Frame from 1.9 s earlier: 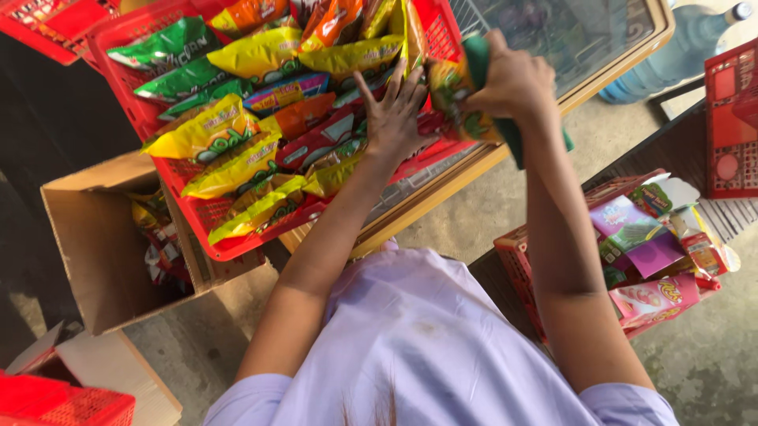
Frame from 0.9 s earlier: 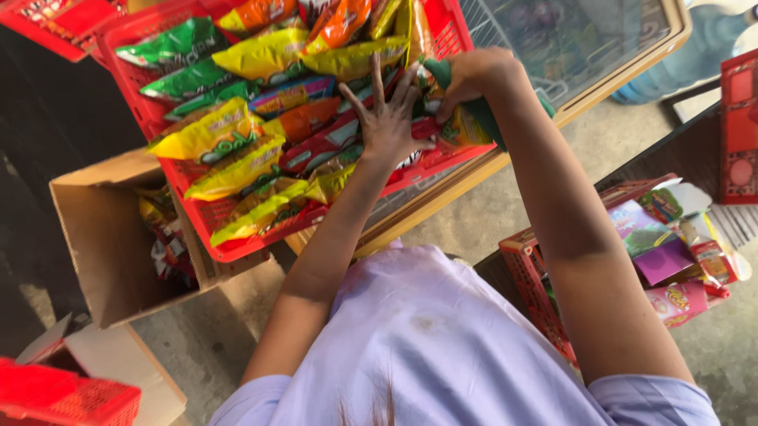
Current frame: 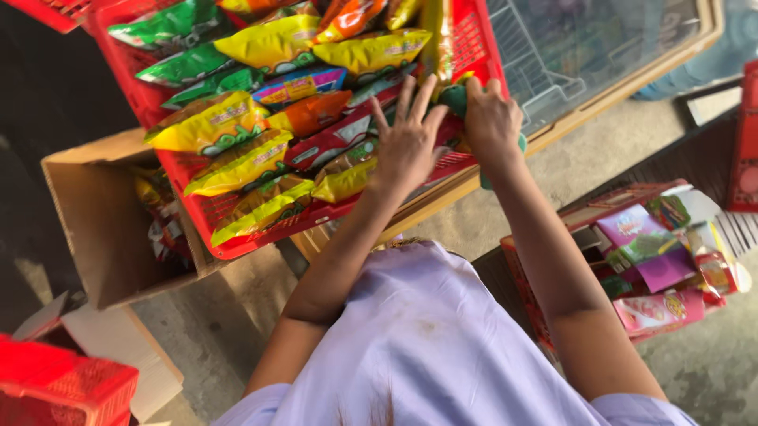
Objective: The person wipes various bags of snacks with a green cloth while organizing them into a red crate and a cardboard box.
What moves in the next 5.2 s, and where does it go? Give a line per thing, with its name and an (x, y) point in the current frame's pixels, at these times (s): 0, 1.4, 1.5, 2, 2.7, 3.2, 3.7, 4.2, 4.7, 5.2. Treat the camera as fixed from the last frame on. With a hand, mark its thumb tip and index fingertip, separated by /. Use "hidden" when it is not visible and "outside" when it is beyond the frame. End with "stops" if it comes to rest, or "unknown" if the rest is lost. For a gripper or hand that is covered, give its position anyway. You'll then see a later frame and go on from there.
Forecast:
green cloth: (462, 106) (143, 302) (157, 299) (173, 252) (192, 238) (36, 220) (142, 190) (276, 243) (326, 197) (392, 159)
red and white chip bag: hidden (84, 264) (84, 264) (175, 215) (163, 219) (47, 252) (109, 238) (196, 205) (314, 287) (314, 200)
small yellow snack bag: (462, 83) (467, 113) stops
left hand: (442, 151)/(440, 116) (135, 339)/(87, 310) (89, 347)/(66, 309) (181, 228)/(178, 228) (162, 224)/(155, 231) (46, 286)/(48, 281) (66, 304)/(70, 246) (143, 238)/(152, 187) (298, 291)/(281, 197) (292, 232)/(238, 156)
right hand: (473, 102)/(474, 90) (128, 312)/(119, 273) (125, 297)/(122, 268) (144, 244)/(156, 212) (168, 218)/(197, 198) outside/(33, 192) (102, 202)/(143, 134) (243, 241)/(248, 205) (301, 226)/(313, 157) (379, 175)/(365, 159)

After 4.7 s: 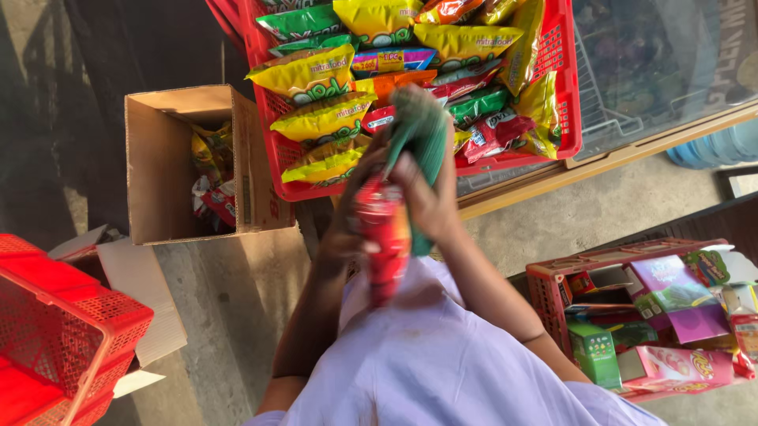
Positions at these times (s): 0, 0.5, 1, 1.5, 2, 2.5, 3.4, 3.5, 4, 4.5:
green cloth: (419, 148) (461, 146) (577, 198) (598, 159) (633, 112) outside outside (568, 0) outside outside
red and white chip bag: (383, 234) (392, 164) (578, 119) (613, 90) (640, 33) outside outside outside outside hidden
shiny gold snack bag: (500, 9) (500, 9) (500, 9) outside (541, 24) (547, 38) (526, 29) (519, 20) stops
left hand: (374, 229)/(375, 144) (388, 169)/(352, 98) (506, 60)/(520, 14) (541, 46)/outside (524, 32)/(544, 33) (542, 53)/(548, 38) (540, 71)/(542, 63) (519, 57)/(525, 47) outside outside
right hand: (396, 166)/(413, 114) (449, 157)/(434, 144) (610, 162)/(594, 137) (632, 125)/(623, 117) (652, 74)/(672, 65) outside (499, 10)/(496, 8) (501, 3)/outside (544, 8)/outside outside

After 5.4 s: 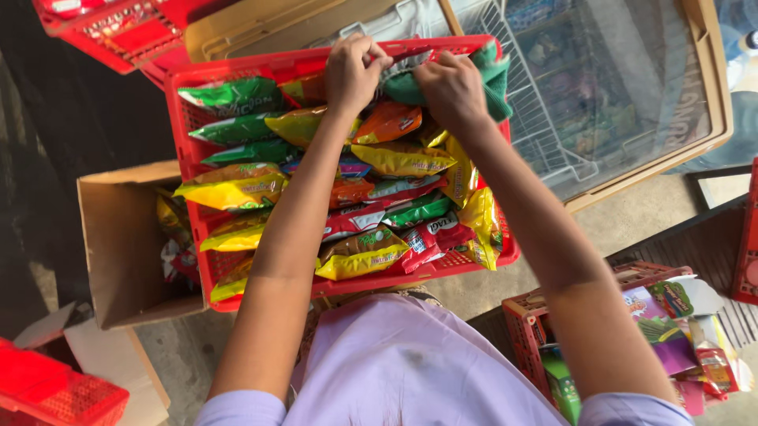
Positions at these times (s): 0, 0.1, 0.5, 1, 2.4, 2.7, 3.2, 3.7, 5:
green cloth: (483, 83) (438, 66) (478, 70) (485, 167) (181, 285) (191, 274) (190, 271) (231, 305) outside
red crate of snack bags: (341, 175) (341, 175) (341, 175) (341, 175) (341, 175) (341, 175) (341, 175) (341, 175) outside
brown Bimoli cardboard box: (144, 245) (144, 245) (144, 245) (144, 245) (144, 245) (183, 243) (149, 265) (189, 257) (189, 257)
pink and white snack bag: (405, 64) (390, 82) (386, 77) (380, 85) hidden hidden hidden hidden hidden
left hand: (391, 58)/(379, 59) (389, 62)/(377, 65) (387, 59)/(374, 56) (195, 228)/(167, 210) (189, 297)/(175, 319) (215, 299)/(215, 296) (133, 320)/(79, 332) (234, 245)/(217, 210) outside
right hand: (423, 80)/(427, 80) (437, 87)/(457, 63) (430, 65)/(425, 56) (469, 170)/(474, 157) (182, 291)/(176, 271) (193, 283)/(193, 267) (187, 281)/(190, 264) (222, 314)/(239, 283) outside

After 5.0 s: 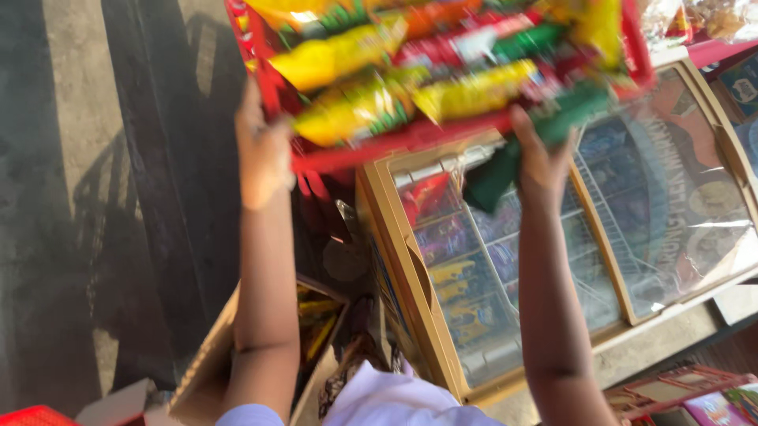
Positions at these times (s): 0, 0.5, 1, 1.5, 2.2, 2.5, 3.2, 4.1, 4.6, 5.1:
green cloth: (533, 140) (435, 64) (415, 79) (366, 234) (354, 329) (351, 321) (402, 355) outside outside outside
red crate of snack bags: (438, 53) (357, 39) (352, 35) (342, 134) stops
brown Bimoli cardboard box: (278, 349) (278, 349) (278, 349) (278, 349) (263, 348) (269, 335) (238, 368) outside outside (646, 317)
left hand: (292, 121)/(268, 56) (245, 61)/(238, 29) (220, 50)/(215, 24) (242, 256)/(222, 244) (261, 425)/outside (262, 424)/outside outside outside outside/(456, 401) (448, 261)/(443, 243)
right hand: (518, 115)/(542, 108) (417, 41)/(431, 38) (395, 49)/(415, 44) (348, 222)/(360, 203) (329, 318)/(365, 289) (337, 307)/(355, 287) (375, 350)/(389, 341) outside outside outside

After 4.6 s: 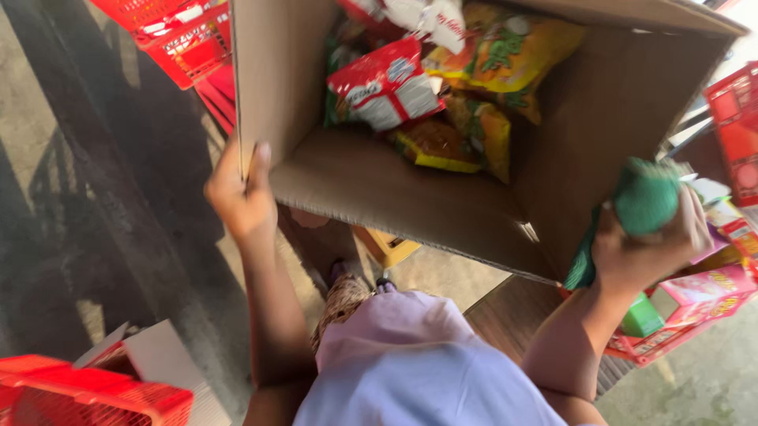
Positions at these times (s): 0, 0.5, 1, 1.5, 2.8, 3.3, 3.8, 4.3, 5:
green cloth: (634, 207) (528, 165) (419, 90) (414, 128) (434, 126) (366, 87) (372, 36) (319, 69) (276, 1)
brown Bimoli cardboard box: (456, 112) (421, 38) outside (370, 16) (441, 33) stops
yellow, orange and green snack bag: (509, 53) (509, 53) (509, 53) hidden (436, 99) (369, 66) (312, 44) (299, 66) (253, 4)
left hand: (261, 147)/(250, 131) (276, 73)/(277, 68) (281, 35)/(285, 40) (294, 71)/(297, 69) (353, 100)/(350, 83) (338, 68)/(341, 54) (269, 29)/(276, 4) (255, 25)/outside outside
right hand: (608, 195)/(638, 197) (514, 149)/(536, 137) (417, 87)/(445, 56) (421, 107)/(438, 95) (431, 107)/(442, 108) (341, 73)/(381, 70) (370, 18)/(390, 21) (295, 58)/(336, 50) outside

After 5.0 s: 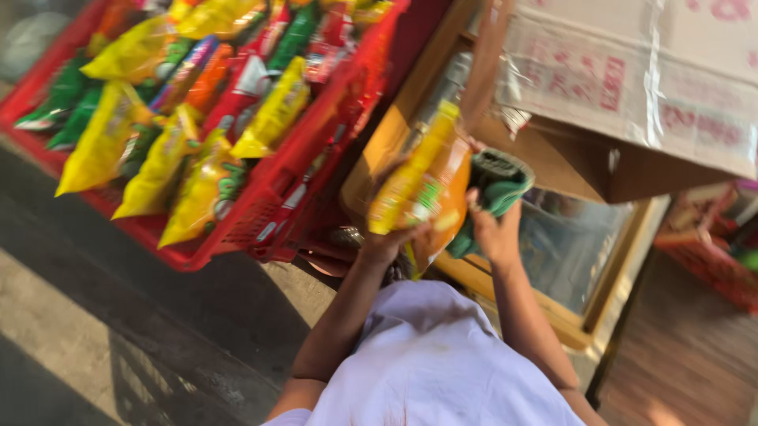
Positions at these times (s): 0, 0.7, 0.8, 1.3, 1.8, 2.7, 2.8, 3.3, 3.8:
green cloth: (495, 192) (404, 214) (415, 214) (364, 231) (366, 240) outside outside (727, 185) (663, 203)
brown Bimoli cardboard box: (616, 95) (616, 95) (616, 95) (616, 95) (616, 95) (616, 95) (616, 95) (626, 63) (600, 90)
yellow, orange and green snack bag: (424, 183) (351, 182) (365, 166) (21, 103) (76, 68) hidden hidden hidden hidden
left hand: (429, 220)/(403, 157) (297, 193)/(286, 152) (315, 199)/(283, 146) outside (66, 72)/outside (478, 48)/(461, 35) (494, 23)/(468, 21) (536, 70)/(511, 24) (472, 108)/(451, 48)
right hand: (467, 186)/(479, 156) (370, 272)/(365, 200) (371, 242)/(380, 176) (341, 241)/(331, 196) (344, 246)/(334, 206) outside outside (709, 152)/(713, 152) (640, 190)/(655, 181)

